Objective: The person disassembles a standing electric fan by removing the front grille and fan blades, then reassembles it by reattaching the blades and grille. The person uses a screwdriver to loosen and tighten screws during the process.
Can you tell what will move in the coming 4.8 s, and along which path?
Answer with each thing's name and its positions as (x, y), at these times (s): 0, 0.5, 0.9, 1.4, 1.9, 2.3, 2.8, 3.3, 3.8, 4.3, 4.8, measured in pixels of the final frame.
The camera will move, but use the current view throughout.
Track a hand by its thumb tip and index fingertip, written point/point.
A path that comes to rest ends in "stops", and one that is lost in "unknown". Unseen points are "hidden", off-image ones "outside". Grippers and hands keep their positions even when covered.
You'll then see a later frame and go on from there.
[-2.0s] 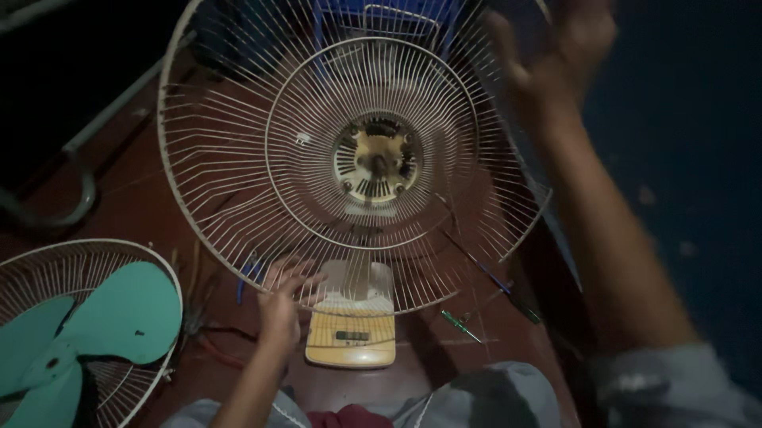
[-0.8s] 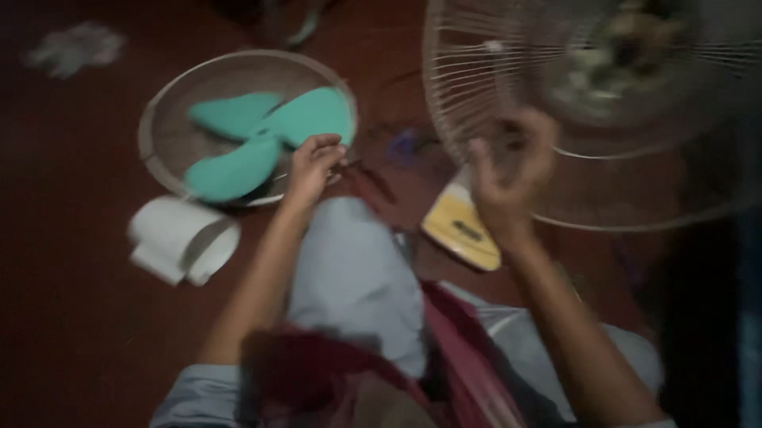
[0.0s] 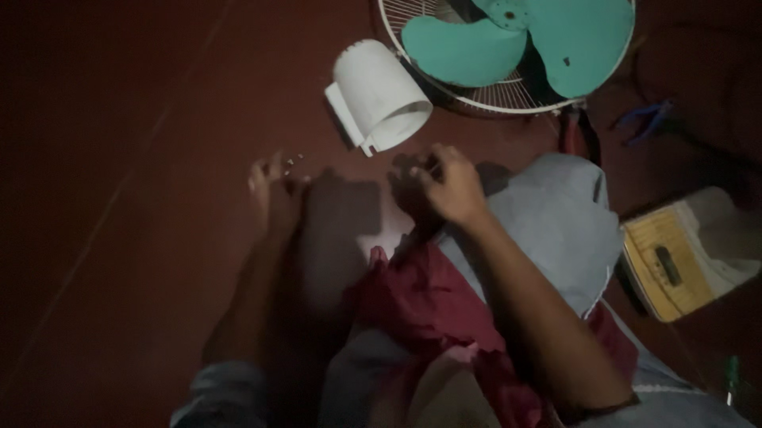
bunch of small metal screws: (290, 164) (287, 163) (307, 174) (366, 202) (429, 151) (616, 160) outside hidden hidden hidden hidden
left hand: (300, 181)/(280, 155) (278, 166)/(284, 161) (295, 157)/(303, 167) (370, 184)/(385, 182) (433, 125)/(449, 112) (641, 133)/(665, 119) outside outside outside outside outside
right hand: (416, 170)/(426, 157) (414, 190)/(419, 173) (405, 183)/(416, 165) (412, 173)/(407, 165) (451, 148)/(452, 128) (681, 161)/(704, 137) outside outside outside outside outside

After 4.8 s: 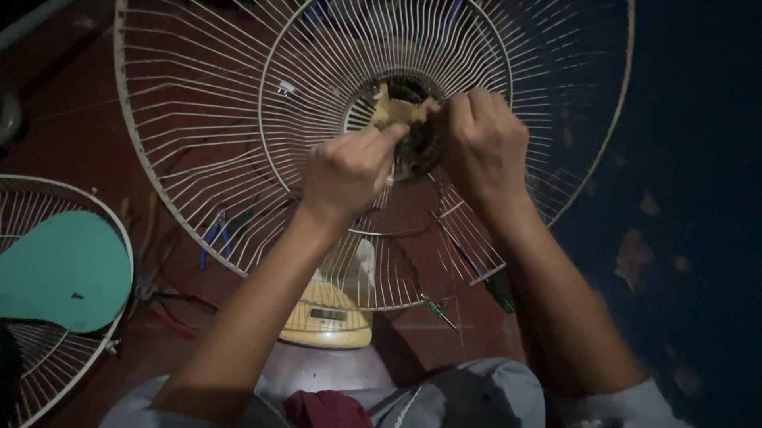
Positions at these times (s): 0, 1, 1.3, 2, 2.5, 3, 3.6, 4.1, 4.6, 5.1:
right hand: (440, 105)/(458, 115) (446, 103)/(448, 90) (426, 95)/(456, 109) (450, 105)/(447, 94) (434, 106)/(461, 125) (425, 113)/(449, 89) (422, 106)/(451, 91) (431, 109)/(463, 109) (432, 110)/(453, 101) (423, 112)/(448, 92)

